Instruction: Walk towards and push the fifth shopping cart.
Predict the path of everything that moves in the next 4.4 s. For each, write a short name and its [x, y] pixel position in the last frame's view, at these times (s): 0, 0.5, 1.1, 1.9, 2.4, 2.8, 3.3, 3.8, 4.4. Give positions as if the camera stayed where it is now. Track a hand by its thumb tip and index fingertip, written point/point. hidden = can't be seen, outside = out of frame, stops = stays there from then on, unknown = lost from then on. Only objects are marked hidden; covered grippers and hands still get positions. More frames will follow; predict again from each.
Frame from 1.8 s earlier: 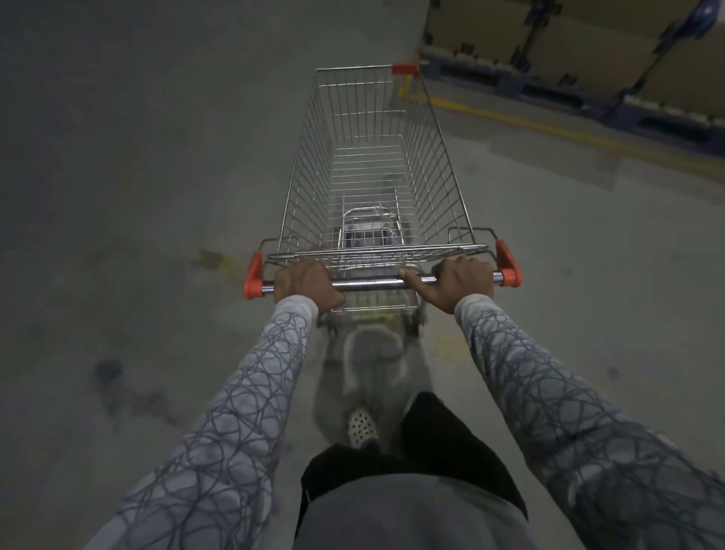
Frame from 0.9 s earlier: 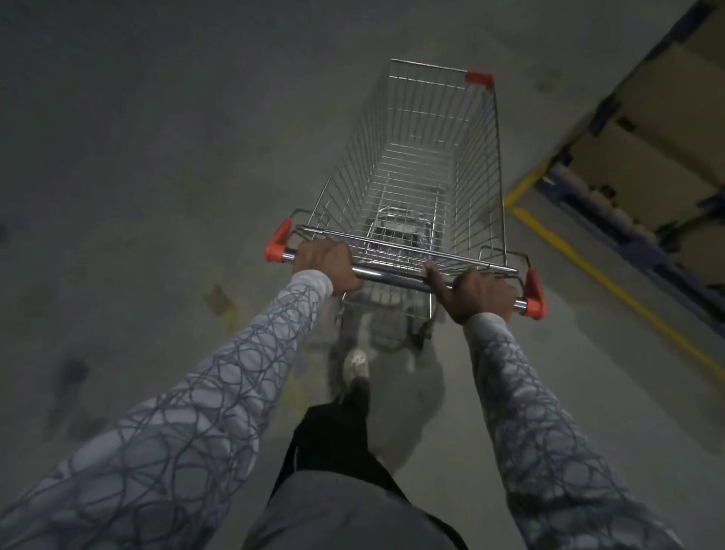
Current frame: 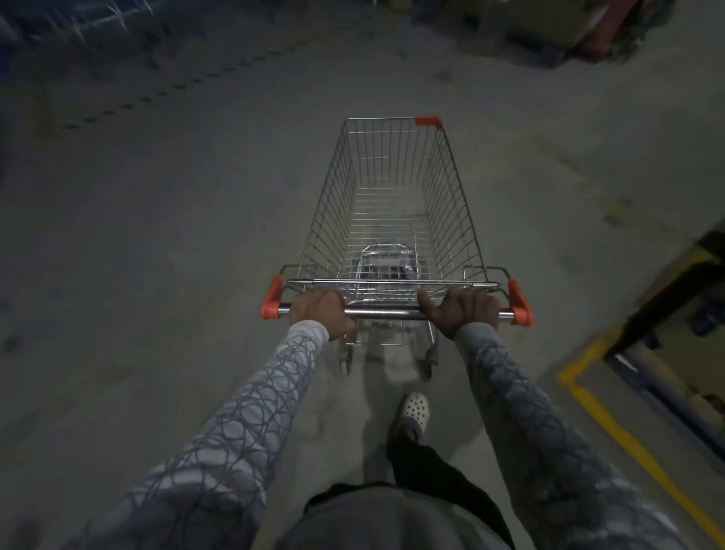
shopping cart with one red front corner: [391, 232] [365, 124] [337, 42] outside outside outside outside outside outside
left hand: [346, 321]/[334, 317] [344, 198]/[332, 199] [325, 100]/[315, 103] [317, 25]/[309, 30] outside outside outside outside outside
right hand: [418, 295]/[456, 306] [395, 163]/[420, 174] [363, 69]/[382, 82] [344, 0]/[358, 12] outside outside outside outside outside

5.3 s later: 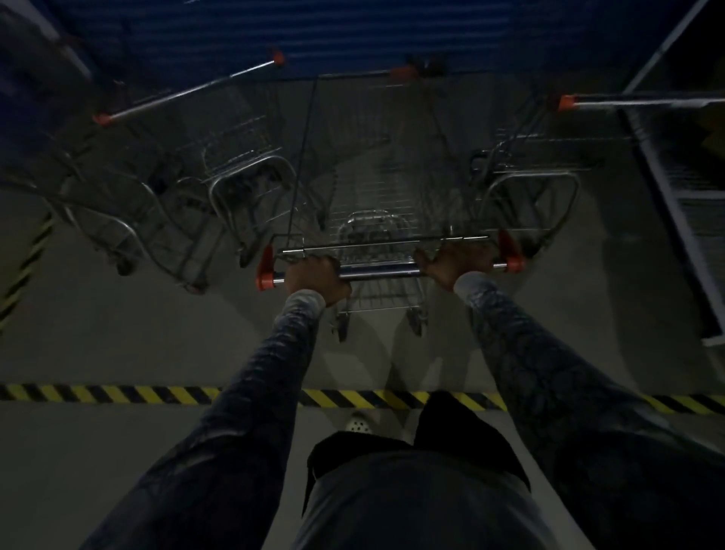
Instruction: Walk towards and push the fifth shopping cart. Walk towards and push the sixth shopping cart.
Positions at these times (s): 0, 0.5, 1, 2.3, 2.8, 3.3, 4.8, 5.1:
shopping cart with one red front corner: [374, 195] [385, 113] [390, 100] hidden hidden hidden hidden hidden
left hand: [345, 281]/[332, 274] [354, 188]/[341, 183] [369, 186]/[339, 159] outside outside unknown
right hand: [414, 251]/[441, 254] [417, 155]/[436, 171] [413, 138]/[419, 150] outside outside unknown

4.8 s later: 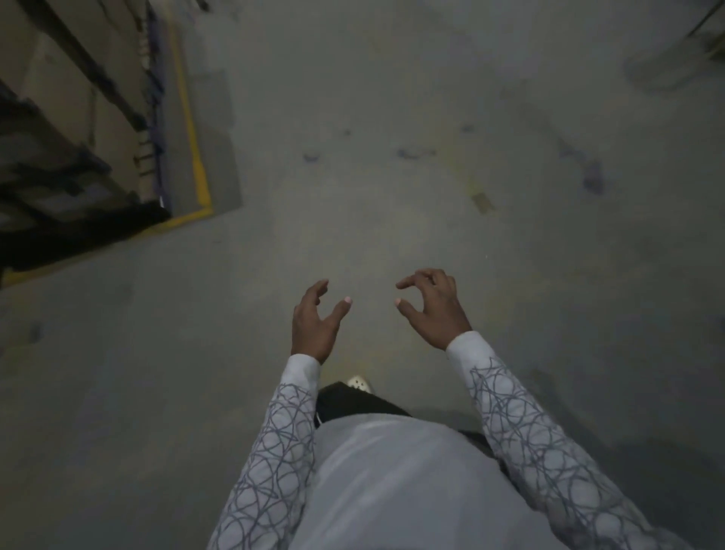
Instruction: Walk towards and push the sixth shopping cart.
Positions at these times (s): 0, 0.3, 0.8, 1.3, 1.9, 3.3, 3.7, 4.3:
left hand: [347, 299]/[329, 282] [348, 168]/[334, 157] [359, 62]/[346, 59] outside outside outside outside outside
right hand: [399, 302]/[400, 288] [386, 188]/[387, 180] [400, 42]/[401, 42] outside outside outside outside outside

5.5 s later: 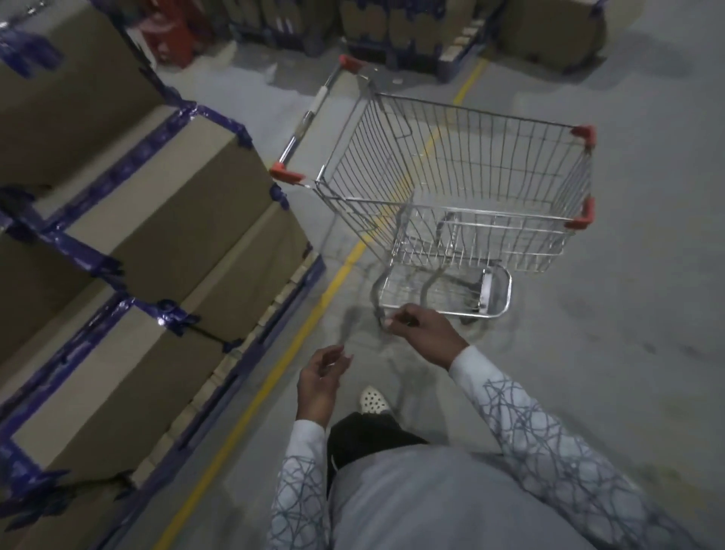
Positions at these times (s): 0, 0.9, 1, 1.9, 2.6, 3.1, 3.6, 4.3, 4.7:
shopping cart with white-taped handle: [447, 193] [447, 193] [447, 193] [482, 216] [600, 216] [701, 200] outside outside outside
left hand: [350, 357]/[345, 349] [282, 129]/[284, 120] [289, 117]/[291, 109] [340, 108]/[344, 104] [473, 91]/[475, 88] [597, 53]/[598, 52] outside outside outside
right hand: [385, 324]/[388, 325] [325, 122]/[327, 127] [323, 122]/[326, 127] [325, 132]/[327, 150] [466, 137]/[468, 150] [589, 93]/[594, 107] outside outside outside

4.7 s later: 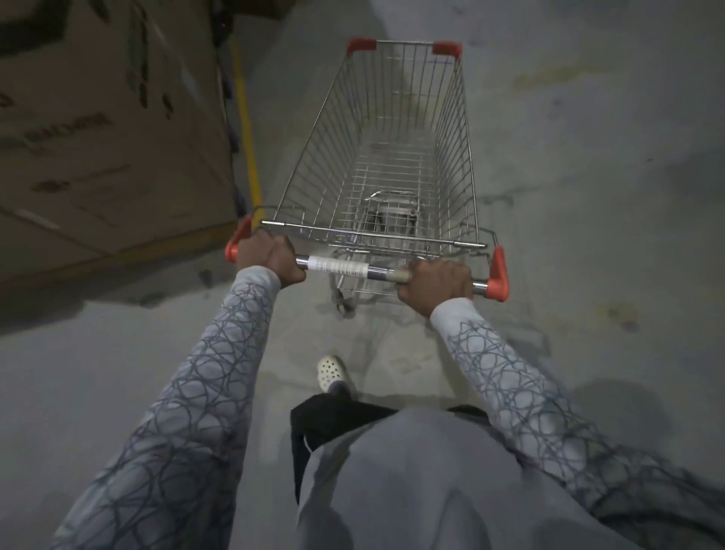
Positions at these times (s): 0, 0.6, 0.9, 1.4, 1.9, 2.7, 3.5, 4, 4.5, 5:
shopping cart with white-taped handle: [391, 176] [388, 63] [407, 10] outside outside outside outside outside outside outside
left hand: [297, 270]/[280, 262] [269, 86]/[260, 86] [287, 24]/[283, 24] outside outside outside outside outside outside outside
right hand: [402, 281]/[415, 274] [335, 112]/[350, 122] [339, 42]/[353, 55] outside outside outside outside outside outside outside

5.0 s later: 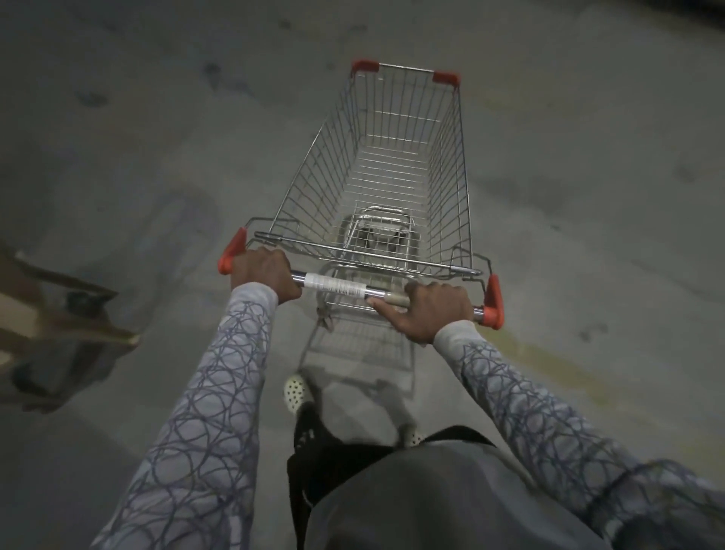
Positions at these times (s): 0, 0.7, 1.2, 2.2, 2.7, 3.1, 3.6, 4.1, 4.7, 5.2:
shopping cart with white-taped handle: [385, 193] [291, 50] outside outside outside outside outside outside outside outside
left hand: [291, 283]/[277, 277] [217, 123]/[210, 120] [205, 31]/[201, 32] outside outside outside outside outside outside outside
right hand: [373, 304]/[411, 299] [259, 121]/[303, 144] [237, 24]/[274, 46] outside outside outside outside outside outside outside

